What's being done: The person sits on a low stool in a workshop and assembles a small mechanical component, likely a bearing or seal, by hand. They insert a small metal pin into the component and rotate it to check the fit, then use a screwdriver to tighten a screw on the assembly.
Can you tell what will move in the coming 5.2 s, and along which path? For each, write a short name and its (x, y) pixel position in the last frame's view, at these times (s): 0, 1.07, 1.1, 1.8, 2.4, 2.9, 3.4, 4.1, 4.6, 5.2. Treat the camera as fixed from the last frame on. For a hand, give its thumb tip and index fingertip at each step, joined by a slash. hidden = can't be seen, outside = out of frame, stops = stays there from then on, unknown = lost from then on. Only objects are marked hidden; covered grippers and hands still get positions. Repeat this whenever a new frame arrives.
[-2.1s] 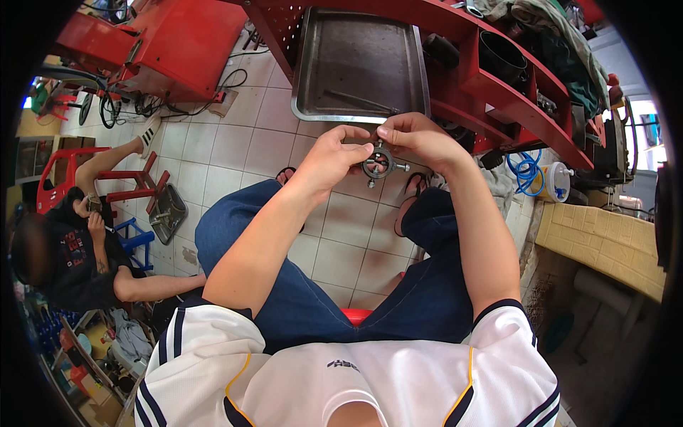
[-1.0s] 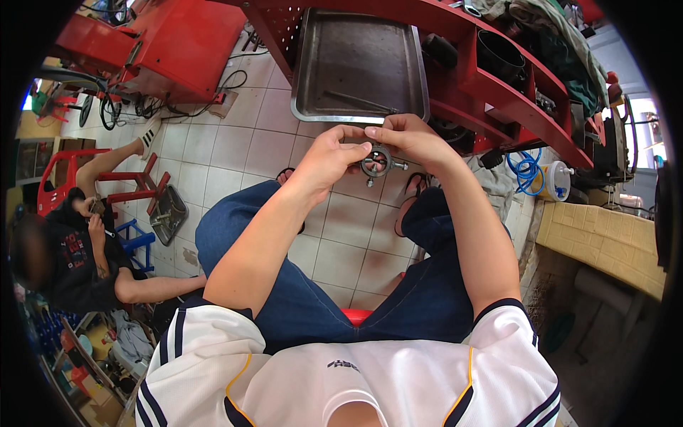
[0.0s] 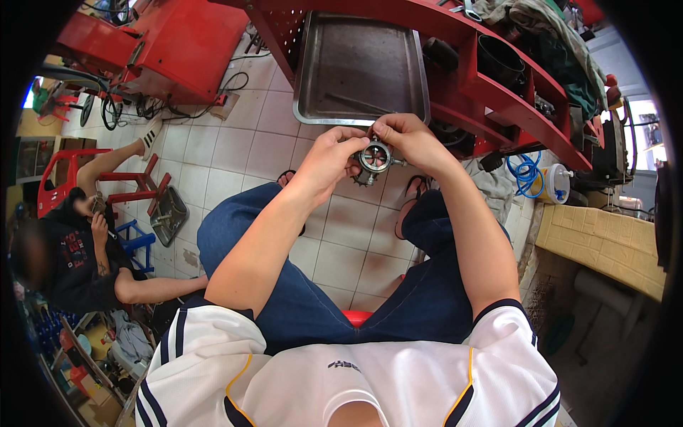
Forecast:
metal bearing puller with side bolts: (374, 159) (346, 133) (344, 132) (287, 99) (268, 115) (267, 116) (280, 124) (299, 122) (298, 120) (307, 124)
long threaded metal rod: (361, 104) (361, 104) (361, 104) (357, 103) (355, 102) (365, 58) (366, 158) (360, 161) (349, 180) (349, 185)
left hand: (365, 137)/(366, 138) (318, 100)/(327, 108) (317, 100)/(327, 107) (275, 72)/(292, 73) (257, 95)/(262, 98) (258, 98)/(263, 102) (281, 108)/(285, 105) (300, 108)/(308, 102) (299, 110)/(312, 102) (307, 106)/(323, 104)
right hand: (372, 123)/(372, 138) (343, 163)/(354, 125) (341, 162)/(354, 124) (324, 101)/(320, 96) (357, 100)/(361, 92) (363, 62)/(368, 58) (367, 163)/(370, 157) (367, 173)/(365, 156) (357, 178)/(349, 188) (350, 178)/(350, 190)

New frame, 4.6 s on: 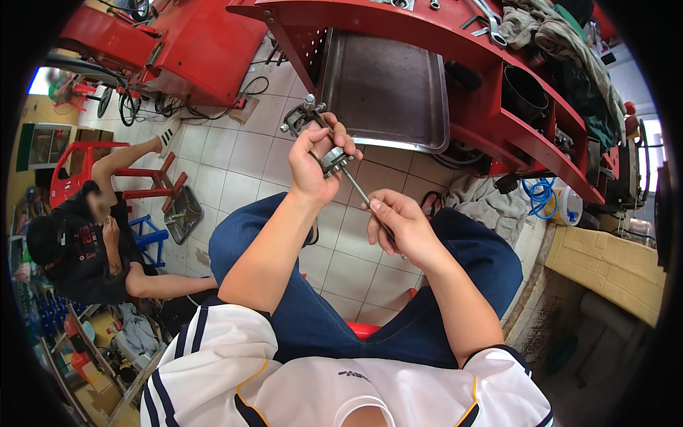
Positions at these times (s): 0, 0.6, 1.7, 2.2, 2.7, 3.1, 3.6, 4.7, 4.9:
metal bearing puller with side bolts: (319, 138) (328, 143) (339, 150) (342, 152) (343, 153) (344, 153) (345, 154) (322, 141) (321, 141)
long threaded metal rod: (366, 201) (366, 205) (374, 221) (375, 223) (376, 225) (375, 224) (376, 224) (366, 200) (365, 202)
left hand: (320, 128)/(333, 120) (328, 125)/(345, 123) (339, 127)/(358, 130) (342, 130)/(363, 134) unknown

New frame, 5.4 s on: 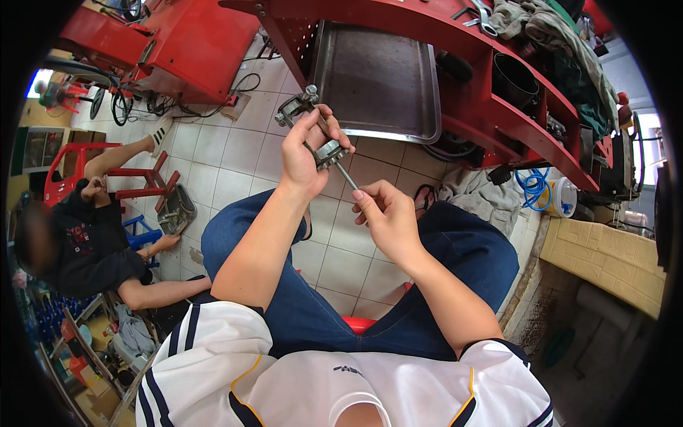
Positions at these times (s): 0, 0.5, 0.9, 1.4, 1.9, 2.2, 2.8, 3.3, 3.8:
metal bearing puller with side bolts: (314, 132) (317, 135) (320, 135) (340, 152) stops
left hand: (312, 109)/(329, 112) (317, 112)/(333, 114) (323, 115)/(337, 116) (343, 164)/(368, 132) (318, 180)/(369, 140) (321, 178)/(371, 142) (326, 175)/(373, 143) stops
right hand: (355, 194)/(359, 198) (358, 198)/(368, 193) (358, 193)/(356, 197) (363, 195)/(373, 191) (356, 196)/(362, 183) (360, 198)/(365, 177) (360, 197)/(365, 178) (354, 198)/(363, 172) (365, 195)/(365, 179)

